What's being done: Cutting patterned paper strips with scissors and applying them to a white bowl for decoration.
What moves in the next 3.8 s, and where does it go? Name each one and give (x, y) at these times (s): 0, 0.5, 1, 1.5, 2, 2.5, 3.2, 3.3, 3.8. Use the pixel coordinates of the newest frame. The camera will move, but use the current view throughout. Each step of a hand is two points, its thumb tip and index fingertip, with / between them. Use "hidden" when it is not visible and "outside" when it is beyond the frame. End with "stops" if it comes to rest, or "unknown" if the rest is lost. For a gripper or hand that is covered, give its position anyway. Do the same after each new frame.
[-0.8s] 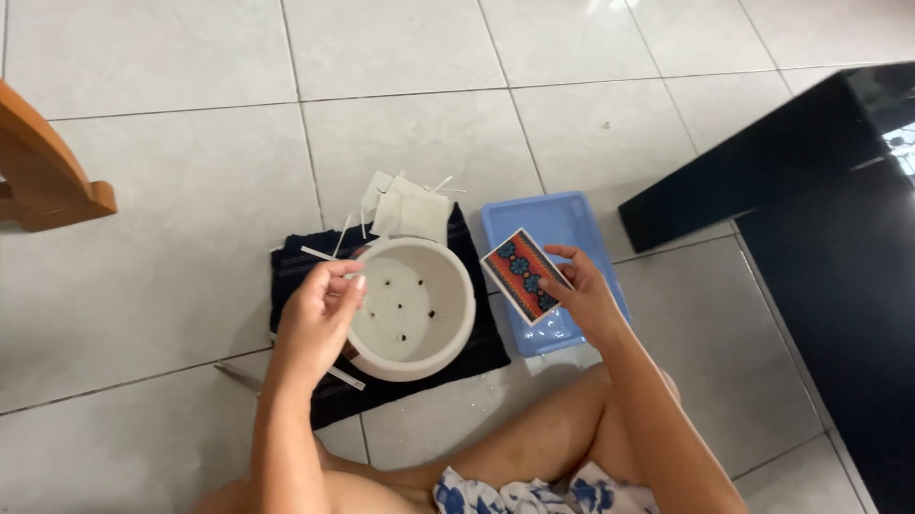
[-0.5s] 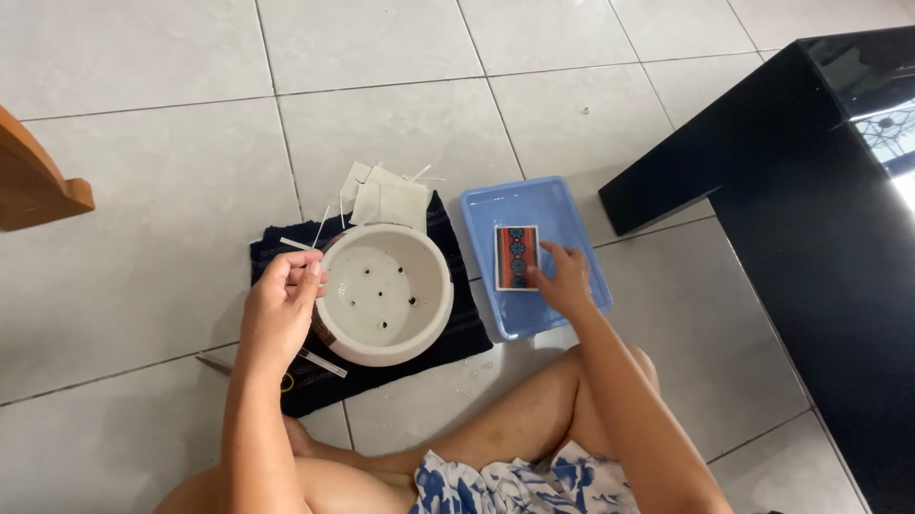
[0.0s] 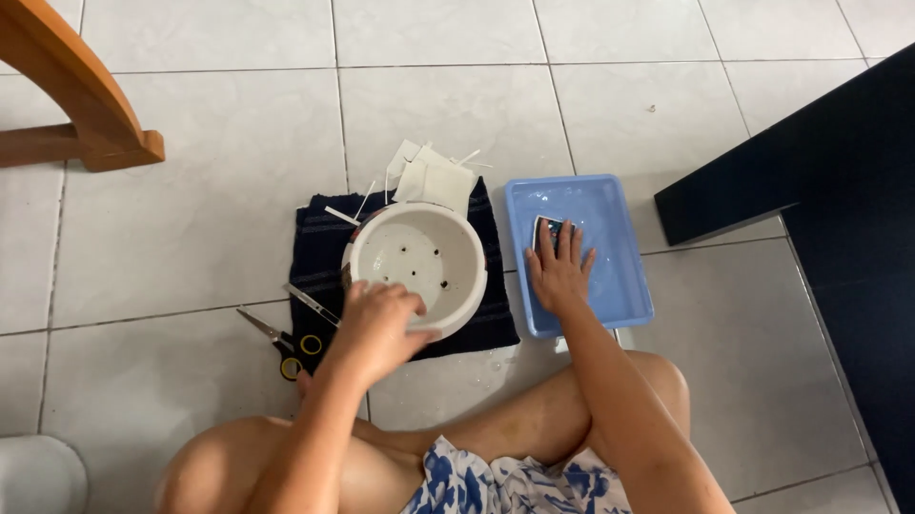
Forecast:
left hand: (430, 334)/(423, 315) (440, 340)/(441, 321) (442, 337)/(439, 325) (442, 333)/(443, 321) (443, 333)/(444, 322) (443, 332)/(444, 321) (441, 331)/(444, 323) (443, 333)/(445, 324) (426, 344)/(428, 326)

